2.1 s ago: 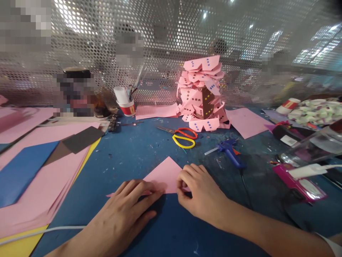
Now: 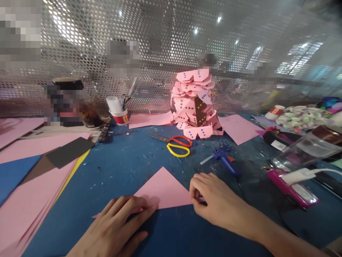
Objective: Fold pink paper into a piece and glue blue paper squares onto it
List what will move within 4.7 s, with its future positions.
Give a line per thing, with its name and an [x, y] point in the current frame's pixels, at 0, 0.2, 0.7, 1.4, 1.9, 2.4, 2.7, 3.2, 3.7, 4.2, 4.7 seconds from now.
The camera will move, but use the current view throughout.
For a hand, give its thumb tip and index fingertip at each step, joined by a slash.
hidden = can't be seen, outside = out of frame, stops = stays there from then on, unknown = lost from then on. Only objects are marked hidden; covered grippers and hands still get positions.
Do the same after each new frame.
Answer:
folded pink paper: [162, 191] [163, 192] [164, 192] [162, 192] [159, 179] [166, 173] [170, 186] [166, 199] [159, 214] [164, 206] [164, 205]
left hand: [146, 229]/[158, 204] [147, 231]/[157, 206] [145, 231]/[157, 206] [141, 224]/[153, 211] [137, 227]/[148, 213] [168, 188]/[168, 200] [165, 188]/[161, 203] [163, 186]/[166, 183] [159, 194]/[165, 192] [155, 221]/[168, 214] [157, 255]/[169, 221]
right hand: [201, 198]/[197, 200] [203, 198]/[199, 200] [210, 190]/[207, 194] [184, 201]/[189, 202] [184, 192]/[190, 196] [183, 196]/[186, 195] [196, 173]/[191, 160] [194, 188]/[180, 187] [175, 230]/[175, 219] [170, 213]/[175, 214] [177, 200]/[170, 198]

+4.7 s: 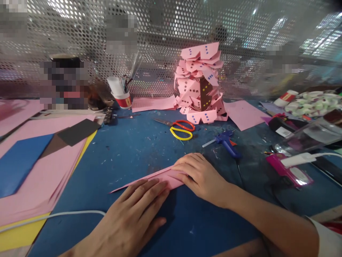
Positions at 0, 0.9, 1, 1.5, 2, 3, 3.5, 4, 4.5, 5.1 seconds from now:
left hand: [161, 215]/[171, 191] [163, 218]/[171, 188] [163, 218]/[171, 188] [163, 216]/[171, 189] [165, 216]/[169, 191] [167, 214]/[169, 195] [162, 212]/[167, 196] [159, 210]/[163, 197] [159, 210]/[162, 199] [152, 200]/[157, 197]
right hand: [178, 176]/[173, 173] [178, 181]/[174, 179] [178, 181]/[174, 179] [178, 183]/[173, 179] [177, 192]/[174, 192] [179, 195]/[179, 195] [181, 196]/[183, 196] [181, 195]/[184, 195] [181, 193]/[184, 194] [183, 181]/[181, 181]

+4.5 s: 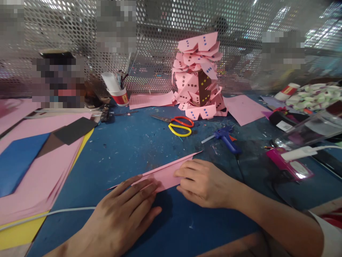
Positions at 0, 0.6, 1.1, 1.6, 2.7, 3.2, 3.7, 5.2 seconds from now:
folded pink paper: [166, 177] [164, 178] [165, 180] [166, 180] [145, 150] [137, 139] [130, 129] [129, 127]
scissors with red and yellow handles: [176, 124] [176, 124] [176, 124] [176, 124] [176, 124] [175, 125] [174, 126] [182, 157]
left hand: [158, 206]/[161, 195] [151, 196]/[156, 193] [156, 188]/[162, 170] [155, 176]/[167, 167] [141, 143]/[139, 147] [131, 133]/[135, 137] [121, 124]/[125, 129] [120, 122]/[125, 123]
right hand: [180, 189]/[183, 189] [182, 177]/[180, 177] [180, 170]/[175, 166] [179, 169]/[177, 168] [192, 123]/[188, 123] [182, 128]/[181, 124] [183, 130]/[184, 127] [183, 165]/[191, 165]

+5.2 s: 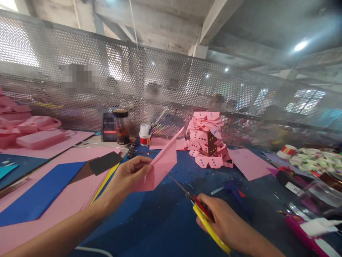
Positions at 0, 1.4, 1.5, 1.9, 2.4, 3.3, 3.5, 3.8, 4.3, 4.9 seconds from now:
folded pink paper: [159, 168] [158, 169] [158, 169] [161, 175] [162, 179] stops
scissors with red and yellow handles: [197, 206] [196, 208] [196, 207] [194, 209] stops
left hand: [156, 165]/[155, 165] [155, 164]/[154, 163] [156, 165]/[154, 165] [158, 170]/[157, 172] [159, 173]/[158, 175] [160, 173]/[158, 176] stops
right hand: [197, 217]/[204, 218] [200, 227]/[199, 223] [200, 226]/[198, 224] [199, 228]/[198, 228] [199, 228]/[198, 228] [198, 231]/[196, 228] [198, 233]/[195, 227] [199, 234]/[194, 227] [197, 231]/[195, 226] [198, 229]/[196, 228]

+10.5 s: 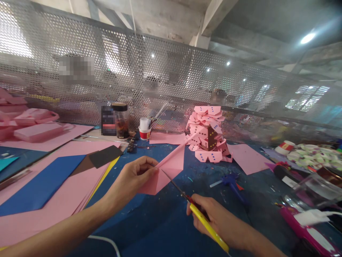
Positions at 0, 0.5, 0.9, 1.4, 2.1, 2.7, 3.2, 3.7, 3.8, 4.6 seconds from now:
scissors with red and yellow handles: [192, 203] [192, 204] [192, 204] [192, 204] [192, 204] [192, 204] [192, 204] [194, 203] [196, 203] [189, 169]
left hand: [160, 167]/[159, 169] [159, 167]/[158, 169] [159, 167]/[158, 169] [160, 167]/[158, 169] [160, 167]/[159, 170] [160, 167]/[158, 169] [160, 167]/[158, 170] [159, 164]/[157, 167] [157, 162]/[155, 163] [160, 167]/[155, 170]
right hand: [197, 224]/[193, 219] [196, 223]/[193, 218] [196, 223]/[193, 220] [196, 221]/[194, 220] [198, 223]/[193, 222] [200, 223]/[192, 221] [197, 220]/[191, 221] [198, 222]/[193, 217] [202, 220]/[196, 216] [188, 169]/[190, 163]

